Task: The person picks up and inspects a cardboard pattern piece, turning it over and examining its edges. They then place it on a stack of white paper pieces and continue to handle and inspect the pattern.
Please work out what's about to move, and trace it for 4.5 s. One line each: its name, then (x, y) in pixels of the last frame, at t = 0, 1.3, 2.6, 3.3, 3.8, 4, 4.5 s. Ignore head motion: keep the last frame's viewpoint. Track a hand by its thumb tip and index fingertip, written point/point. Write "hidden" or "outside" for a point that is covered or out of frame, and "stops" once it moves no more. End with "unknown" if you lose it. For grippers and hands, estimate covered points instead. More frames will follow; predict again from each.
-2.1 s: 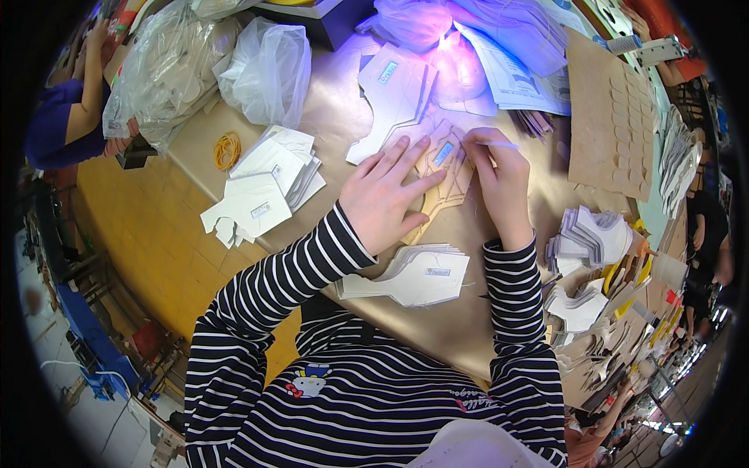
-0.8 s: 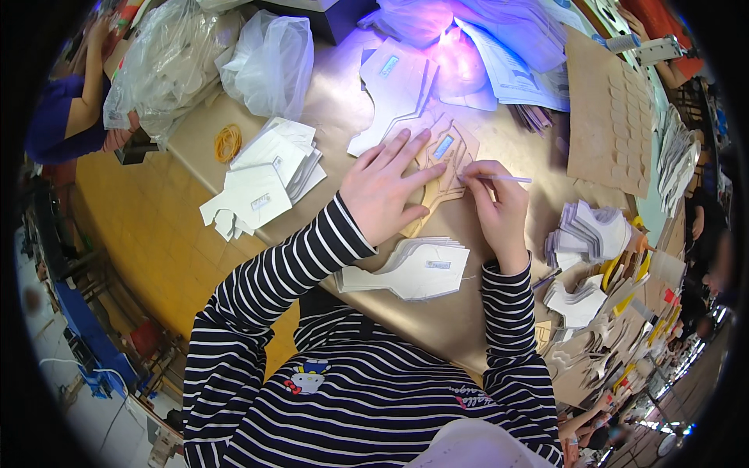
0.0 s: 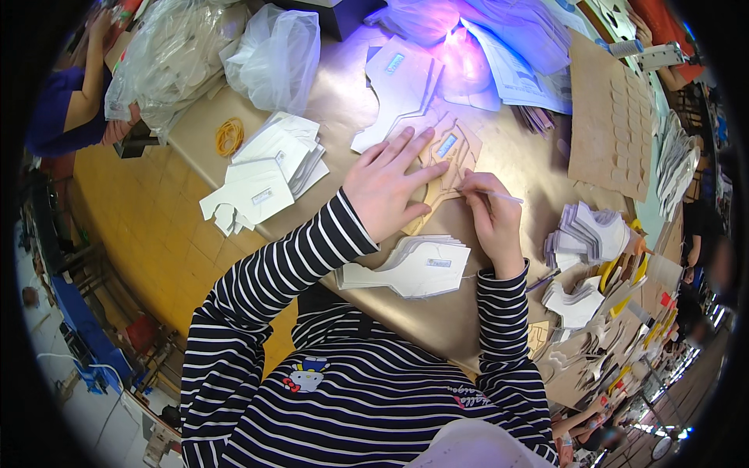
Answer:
thin clear pen refill: (490, 193) hidden (469, 198) (483, 202) (493, 195) (484, 205) (461, 201)
left hand: (422, 207)/(447, 164) (425, 204)/(428, 152) (425, 205)/(434, 166) stops
right hand: (469, 190)/(467, 185) (452, 184)/(447, 178) (455, 198)/(450, 191) (463, 196)/(460, 194) (473, 191)/(471, 185) (460, 202)/(457, 198) (444, 206)/(441, 201)

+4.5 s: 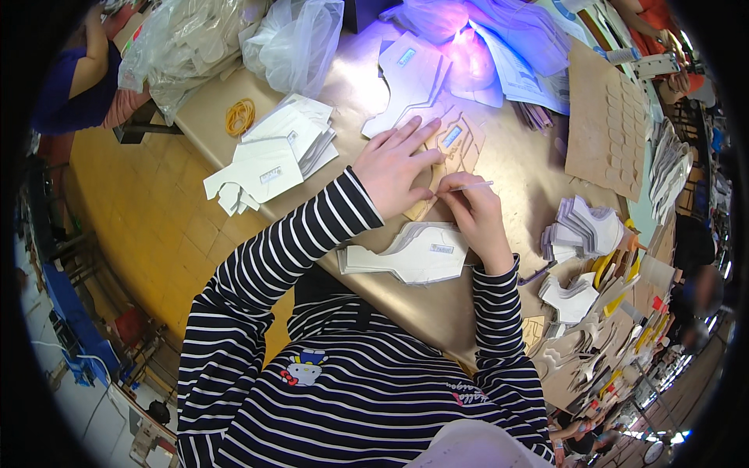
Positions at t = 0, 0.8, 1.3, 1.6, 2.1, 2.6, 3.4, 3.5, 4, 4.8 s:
tan cardboard stencil with slots: (453, 153) (453, 153) (453, 153) (453, 153) (453, 153) (447, 152) (453, 147) (453, 151) (449, 150) (490, 213)
thin clear pen refill: (465, 188) (456, 207) (454, 211) (441, 222) (473, 219) (507, 201) stops
dark thread snips: (532, 277) (532, 277) (532, 277) (532, 277) (532, 277) (532, 277) (502, 288) (501, 290) (532, 316) (498, 334)
left hand: (428, 192)/(438, 157) (419, 186)/(437, 158) (422, 189)/(439, 155) (422, 189)/(438, 156) (421, 189)/(437, 157) (420, 184)/(437, 149) (429, 178)/(466, 128) (434, 186)/(449, 121) (416, 174)/(416, 139) (467, 283)/(468, 266)
right hand: (446, 195)/(444, 190) (437, 207)/(435, 202) (431, 213)/(431, 209) (427, 220)/(426, 218) (443, 212)/(441, 207) (496, 215)/(522, 188) (494, 283)/(502, 264) (491, 289)/(494, 274) (508, 304)/(517, 298) (471, 303)/(469, 257)

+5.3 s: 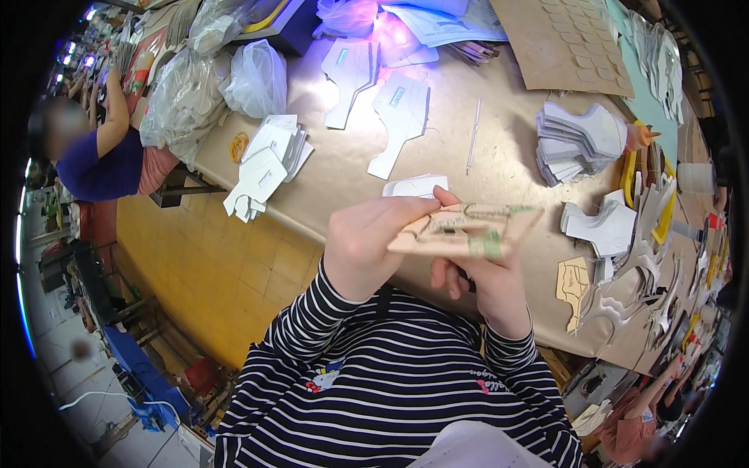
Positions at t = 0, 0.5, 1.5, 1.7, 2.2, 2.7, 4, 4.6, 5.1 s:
tan cardboard stencil with slots: (465, 230) (509, 302) (520, 295) (521, 292) (519, 299) (520, 300) (519, 293) (410, 129) (433, 157)
dark thread snips: (466, 275) hidden hidden hidden hidden hidden hidden (474, 226) (479, 222)
left hand: (424, 228)/(430, 201) (434, 255)/(444, 231) (431, 265)/(448, 228) (429, 268)/(451, 229) (437, 265)/(451, 235) (438, 271)/(455, 242) (438, 271)/(456, 239) (424, 207)/(431, 191) (420, 214)/(444, 212)
right hand: (448, 242)/(434, 202) (448, 233)/(424, 207) (462, 237)/(458, 192) (465, 238)/(463, 192) (465, 232)/(467, 184) (468, 237)/(473, 187) (466, 238)/(462, 189) (486, 246)/(492, 189) (487, 222)/(481, 180)

